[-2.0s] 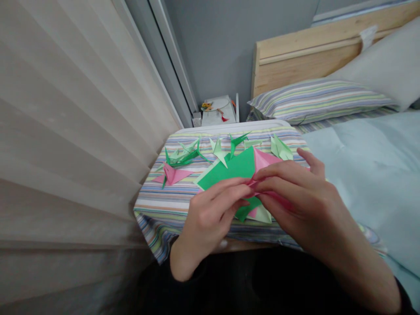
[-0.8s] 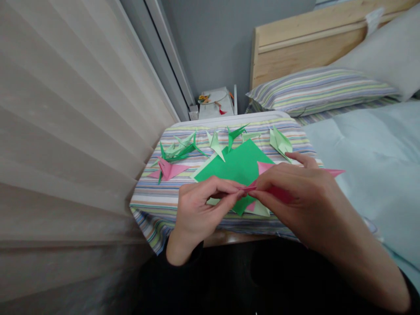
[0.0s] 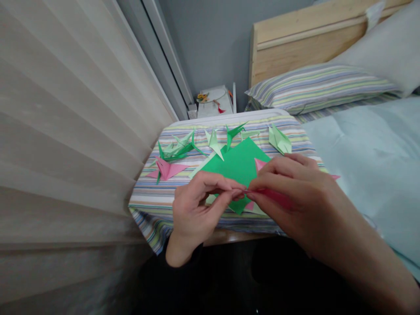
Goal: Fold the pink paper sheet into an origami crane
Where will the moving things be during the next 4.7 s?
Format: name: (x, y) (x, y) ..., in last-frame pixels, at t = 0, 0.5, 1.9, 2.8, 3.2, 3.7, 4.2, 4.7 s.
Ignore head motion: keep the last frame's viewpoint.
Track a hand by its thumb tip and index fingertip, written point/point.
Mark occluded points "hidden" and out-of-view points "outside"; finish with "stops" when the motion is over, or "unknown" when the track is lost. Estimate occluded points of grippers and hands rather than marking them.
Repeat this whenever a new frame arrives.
pink creased origami paper: (277, 196) (280, 196) (276, 198) (273, 189) (266, 185) (254, 175) (259, 179) (265, 181)
left hand: (237, 190)/(232, 189) (238, 189)/(242, 192) (246, 190)/(241, 194) (244, 182)/(240, 181) (241, 178)/(233, 180) (230, 175)/(227, 171) (234, 182)/(230, 179) (235, 184)/(231, 183)
right hand: (254, 190)/(251, 200) (256, 190)/(253, 202) (251, 192)/(250, 202) (251, 184)/(249, 195) (249, 181)/(244, 192) (241, 172)/(236, 178) (243, 177)/(239, 184) (245, 180)/(244, 185)

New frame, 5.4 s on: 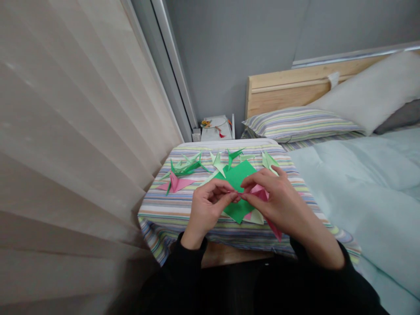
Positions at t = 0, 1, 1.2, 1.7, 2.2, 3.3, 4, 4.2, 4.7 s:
left hand: (239, 194)/(233, 193) (239, 191)/(235, 193) (239, 191)/(234, 194) (237, 189)/(234, 194) (239, 194)/(240, 196) (241, 193)/(238, 195) (239, 196)/(237, 196) (230, 188)/(228, 192) (235, 192)/(235, 193)
right hand: (243, 194)/(243, 193) (244, 193)/(244, 199) (244, 194)/(242, 201) (242, 193)/(242, 200) (238, 198)/(242, 205) (245, 194)/(244, 201) (243, 196)/(244, 204) (244, 195)/(245, 203) (242, 193)/(243, 198)

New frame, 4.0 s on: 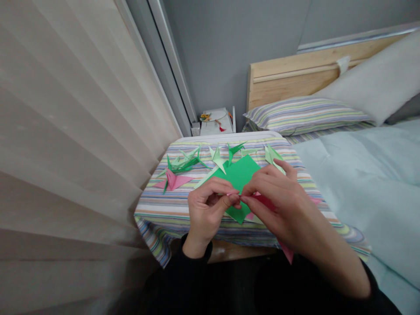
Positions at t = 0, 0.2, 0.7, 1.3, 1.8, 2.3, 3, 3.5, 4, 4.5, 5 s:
pink creased origami paper: (266, 202) (266, 202) (268, 200) (268, 202) (276, 203) (274, 201) (273, 197) (270, 198) (275, 197) (277, 197) (274, 197)
left hand: (240, 196)/(237, 197) (229, 188)/(227, 192) (236, 192)/(235, 192) (238, 196)/(240, 192) (240, 198)/(239, 197) (243, 198)/(252, 200) (246, 200)/(242, 190) (246, 203)/(238, 189) (246, 194)/(240, 189) (249, 197)/(248, 200) (247, 199)/(249, 197)
right hand: (244, 196)/(245, 205) (245, 195)/(247, 204) (243, 192)/(244, 198) (245, 195)/(244, 207) (248, 201)/(255, 209) (252, 199)/(256, 210) (256, 196)/(247, 188) (252, 197)/(250, 193) (256, 193)/(258, 194) (252, 194)/(253, 190) (252, 193)/(255, 198)

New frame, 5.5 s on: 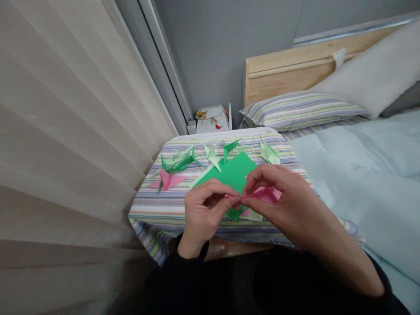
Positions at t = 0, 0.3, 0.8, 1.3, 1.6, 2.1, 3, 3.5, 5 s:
pink creased origami paper: (267, 195) (268, 193) (268, 194) (269, 193) (266, 198) (262, 201) (263, 210) (263, 209) (237, 155)
left hand: (242, 196)/(240, 199) (244, 194)/(234, 196) (238, 195)/(232, 198) (222, 185)/(220, 187) (237, 193)/(235, 195) (234, 192)/(234, 201) (236, 193)/(240, 199) (243, 197)/(252, 206) (237, 182)/(232, 176)
right hand: (247, 193)/(248, 195) (246, 191)/(250, 193) (247, 190)/(251, 193) (246, 189)/(250, 193) (243, 192)/(243, 195) (237, 195)/(238, 205) (240, 201)/(247, 211) (255, 197)/(251, 208) (235, 177)/(234, 175)

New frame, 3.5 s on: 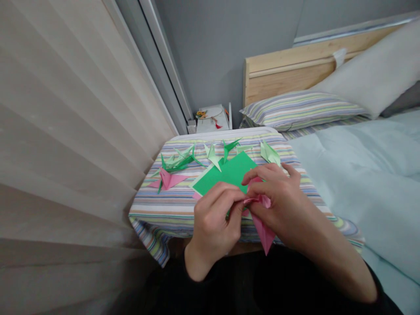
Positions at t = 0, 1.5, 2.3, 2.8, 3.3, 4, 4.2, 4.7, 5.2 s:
pink creased origami paper: (262, 208) (237, 155) (255, 165) (242, 168) (236, 180) (237, 179) (238, 174) (232, 172) (230, 177)
left hand: (243, 197)/(251, 206) (236, 182)/(231, 176) (231, 183)/(217, 164) (236, 182)/(230, 172) (227, 183)/(219, 183) (222, 180)/(212, 179) (215, 174)/(204, 157) (205, 172)/(205, 163) (214, 187)/(213, 161)
right hand: (254, 196)/(250, 207) (235, 176)/(234, 175) (263, 165)/(292, 149) (260, 163)/(260, 167) (253, 169)/(261, 152) (255, 166)/(258, 160) (258, 161)/(259, 158) (254, 168)/(253, 148) (245, 172)/(248, 166)

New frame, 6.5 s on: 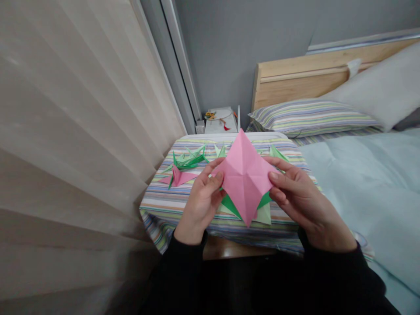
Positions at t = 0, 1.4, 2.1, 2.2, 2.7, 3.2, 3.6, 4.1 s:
pink creased origami paper: (244, 176) (241, 171) (240, 175) (235, 178) (235, 176) (241, 177) (242, 179) (247, 183)
left hand: (227, 171)/(224, 160) (224, 170)/(217, 168) (194, 164)/(217, 154) (197, 165)/(221, 157) (229, 176)/(221, 160) (235, 186)/(223, 157) (236, 187)/(237, 168) (238, 191)/(242, 173)
right hand: (266, 173)/(261, 161) (265, 169)/(273, 175) (279, 174)/(271, 175) (276, 176)/(263, 181) (262, 185)/(252, 179) (259, 188)/(257, 188) (254, 187)/(256, 174) (259, 185)/(252, 180)

